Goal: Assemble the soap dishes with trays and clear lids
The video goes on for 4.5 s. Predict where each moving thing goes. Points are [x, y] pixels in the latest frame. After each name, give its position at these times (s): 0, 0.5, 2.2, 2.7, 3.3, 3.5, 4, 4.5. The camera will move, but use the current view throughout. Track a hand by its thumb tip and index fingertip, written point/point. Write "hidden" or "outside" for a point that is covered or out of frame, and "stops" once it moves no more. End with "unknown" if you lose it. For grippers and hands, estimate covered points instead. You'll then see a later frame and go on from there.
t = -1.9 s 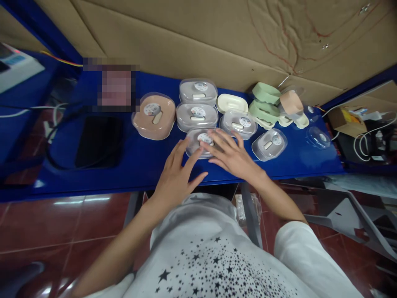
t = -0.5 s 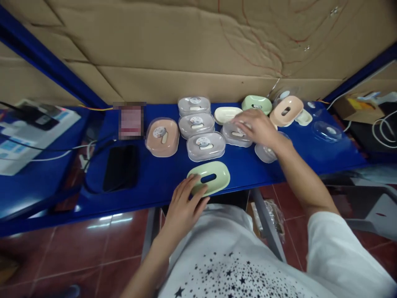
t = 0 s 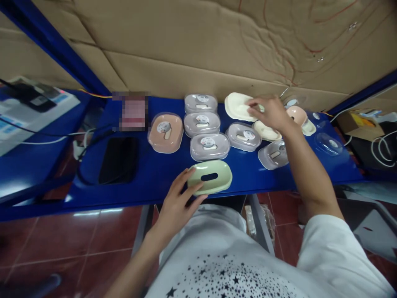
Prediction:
green soap dish: [210, 177] [224, 176] [219, 178] [219, 182] [218, 182] [217, 182] [219, 183] [219, 176]
cream drip tray: [241, 107] [223, 177] [219, 178] [217, 182] [215, 183] [215, 182] [216, 182] [216, 178]
clear lid with sticker: [329, 143] [329, 143] [329, 153] [220, 181] [218, 181] [218, 180] [220, 181] [221, 175]
left hand: [202, 194]/[204, 185] [214, 193]/[216, 184] [210, 193]/[213, 177] [211, 197]/[208, 167] [210, 197]/[213, 174] [211, 197]/[215, 176] [214, 199]/[210, 182] [216, 189]/[211, 177]
right hand: [249, 109]/[244, 107] [245, 175]/[235, 169] [308, 165]/[326, 149] [225, 199]/[217, 178] [224, 200]/[213, 188] [227, 203]/[217, 188] [277, 134]/[274, 132] [264, 136]/[264, 134]

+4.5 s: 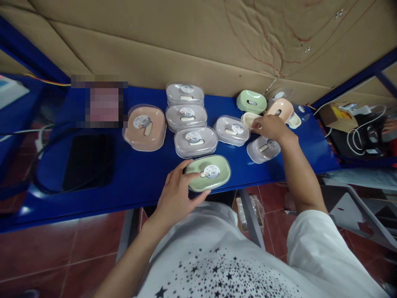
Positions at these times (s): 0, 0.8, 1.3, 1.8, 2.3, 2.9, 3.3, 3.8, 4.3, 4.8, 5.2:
green soap dish: [208, 173] [220, 163] [236, 130] stops
cream drip tray: [205, 175] [217, 165] [235, 131] stops
clear lid with sticker: [209, 171] [223, 162] [236, 126] stops
cream drip tray: [254, 123] [244, 194] [229, 169] [207, 177] [209, 175] [209, 173] [209, 174] [209, 174] [209, 172] [209, 175] [210, 178]
peach soap dish: [280, 111] [280, 111] [280, 111] [279, 114] [269, 112] [208, 172] [208, 174] [208, 174] [210, 173] [209, 176] [210, 179]
clear lid with sticker: [278, 96] [278, 96] [278, 96] [278, 96] [278, 96] [278, 96] [278, 96] [278, 96] [274, 95] [238, 172] [216, 173]
left hand: [204, 187]/[198, 174] [218, 178]/[216, 162] [221, 198]/[223, 180] [197, 192]/[196, 189] [198, 190]/[200, 176] [197, 188]/[201, 180] [199, 190]/[202, 182] [199, 190]/[202, 182] [199, 189]/[203, 181] [198, 191]/[201, 174] [199, 192]/[202, 178]
right hand: [252, 130]/[253, 128] [250, 211]/[248, 209] [230, 187]/[225, 183] [265, 119]/[266, 120] [272, 126]/[269, 121] [225, 187]/[209, 186] [218, 190]/[209, 190] [278, 106]/[280, 100] [270, 85]/[274, 82] [269, 154]/[265, 160] [229, 179]/[226, 156]

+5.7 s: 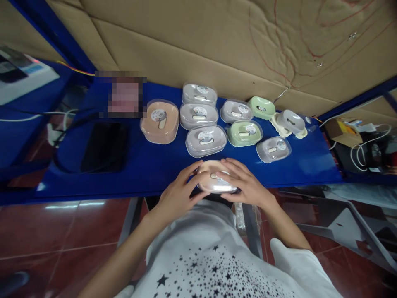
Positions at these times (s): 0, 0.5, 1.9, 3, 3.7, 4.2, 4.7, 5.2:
cream drip tray: [217, 176] [243, 154] [235, 144] stops
peach soap dish: [218, 177] [243, 153] [236, 143] stops
clear lid with sticker: [218, 175] [246, 151] [237, 140] stops
green soap dish: [261, 108] [261, 108] [265, 106] [210, 175] [209, 173] [204, 171] [205, 172] [188, 172]
clear lid with sticker: hidden hidden [259, 115] [258, 114] [247, 169] [251, 168] [258, 170] [258, 170]
lavender soap dish: [292, 121] [292, 121] [292, 121] [292, 121] [292, 121] [292, 121] [295, 116] [224, 199]
left hand: [206, 190]/[208, 174] [206, 186]/[208, 172] [203, 185]/[208, 175] [204, 192]/[208, 183] [202, 189]/[208, 181] [196, 187]/[200, 182] [197, 189]/[202, 183] [181, 190]/[187, 184]
right hand: [221, 195]/[216, 174] [249, 167]/[243, 149] [270, 114]/[267, 112] [255, 123]/[259, 109] [246, 184]/[244, 169] [253, 180]/[251, 164] [293, 125]/[296, 121] [231, 210]/[219, 208]

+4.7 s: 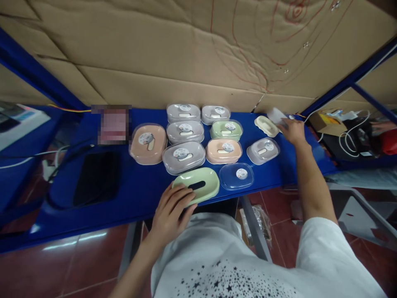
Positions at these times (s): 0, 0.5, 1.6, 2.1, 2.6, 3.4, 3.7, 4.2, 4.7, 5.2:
green soap dish: [196, 185] [179, 188] [154, 195] [117, 208] [163, 193] [161, 196] [165, 196] [174, 193] [171, 199] [171, 196]
clear lid with sticker: [236, 176] [236, 176] [236, 176] [236, 176] [241, 179] [242, 180] [247, 186] [192, 191] [170, 214] [161, 212]
lavender soap dish: [277, 117] [217, 210] [223, 178] stops
cream drip tray: [266, 126] [266, 126] [265, 119] [168, 196] [165, 194] [161, 196] [167, 196] [174, 193] [172, 199] [171, 196]
left hand: [191, 204]/[195, 197] [176, 208]/[181, 201] [153, 215]/[157, 204] [119, 239]/[114, 229] [165, 213]/[167, 204] [162, 213]/[159, 205] [168, 213]/[167, 204] [173, 211]/[171, 206] [174, 216]/[154, 196] [172, 217]/[155, 196]
right hand: [277, 125]/[280, 121] [229, 220]/[214, 220] [264, 125]/[268, 119] [173, 212]/[162, 211] [241, 190]/[241, 172] [246, 192]/[246, 178] [249, 196]/[251, 184] [186, 197]/[182, 181] [173, 212]/[166, 197] [178, 213]/[168, 196]

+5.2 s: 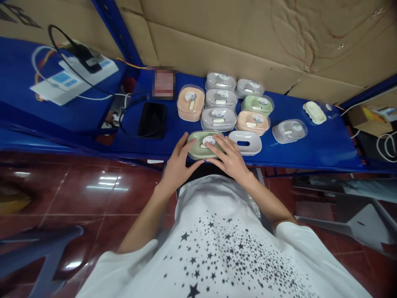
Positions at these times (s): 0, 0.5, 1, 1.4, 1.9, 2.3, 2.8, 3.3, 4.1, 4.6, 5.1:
green soap dish: [205, 145] [207, 143] [207, 147] [208, 147] [208, 147] [208, 148] [216, 153] [239, 154] [285, 99] stops
clear lid with sticker: [207, 143] [208, 141] [208, 144] [208, 144] [209, 144] [209, 145] [218, 149] [239, 145] [287, 96] stops
cream drip tray: [205, 146] [207, 144] hidden hidden hidden hidden hidden [237, 163] [285, 102] stops
cream drip tray: [315, 112] [315, 112] [315, 112] [315, 112] [315, 112] [315, 112] [315, 112] [315, 112] [315, 112] [314, 117] [238, 156]
left hand: [203, 162]/[195, 140] [203, 159]/[191, 135] [204, 161]/[190, 134] [206, 161]/[193, 136] [205, 161]/[194, 135] [207, 163]/[195, 136] [211, 162]/[200, 140] [215, 152]/[235, 139] [195, 146]/[201, 136] [197, 149]/[203, 144] [226, 170]/[231, 164]
right hand: [208, 160]/[203, 144] [212, 157]/[207, 141] [221, 154]/[202, 146] [218, 154]/[200, 148] [219, 154]/[204, 147] [216, 160]/[202, 148] [221, 164]/[208, 154] [244, 157]/[232, 137] [287, 105]/[289, 95] [317, 124]/[317, 121] [243, 177]/[233, 168]

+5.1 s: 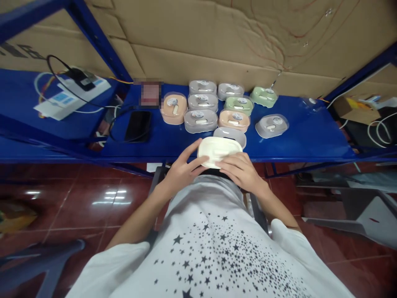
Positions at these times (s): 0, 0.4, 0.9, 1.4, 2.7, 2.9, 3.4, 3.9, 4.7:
lavender soap dish: [231, 137] [237, 137] [220, 142] [216, 146] [216, 141] stops
cream drip tray: [219, 152] [200, 153] [212, 157] [214, 153] [214, 150] [215, 154] [216, 149] [219, 144] [219, 139]
left hand: [205, 165]/[209, 159] [190, 164]/[191, 156] [207, 163]/[202, 141] [211, 160]/[207, 137] [214, 157]/[211, 140] [212, 157]/[211, 141] [211, 155]/[211, 142] stops
right hand: [221, 171]/[211, 162] [240, 150]/[238, 143] [223, 153]/[216, 144] [216, 160]/[214, 151] [220, 153]/[215, 145] [222, 151]/[217, 145] [241, 143]/[236, 130] [291, 111]/[303, 103] [296, 105]/[310, 107]

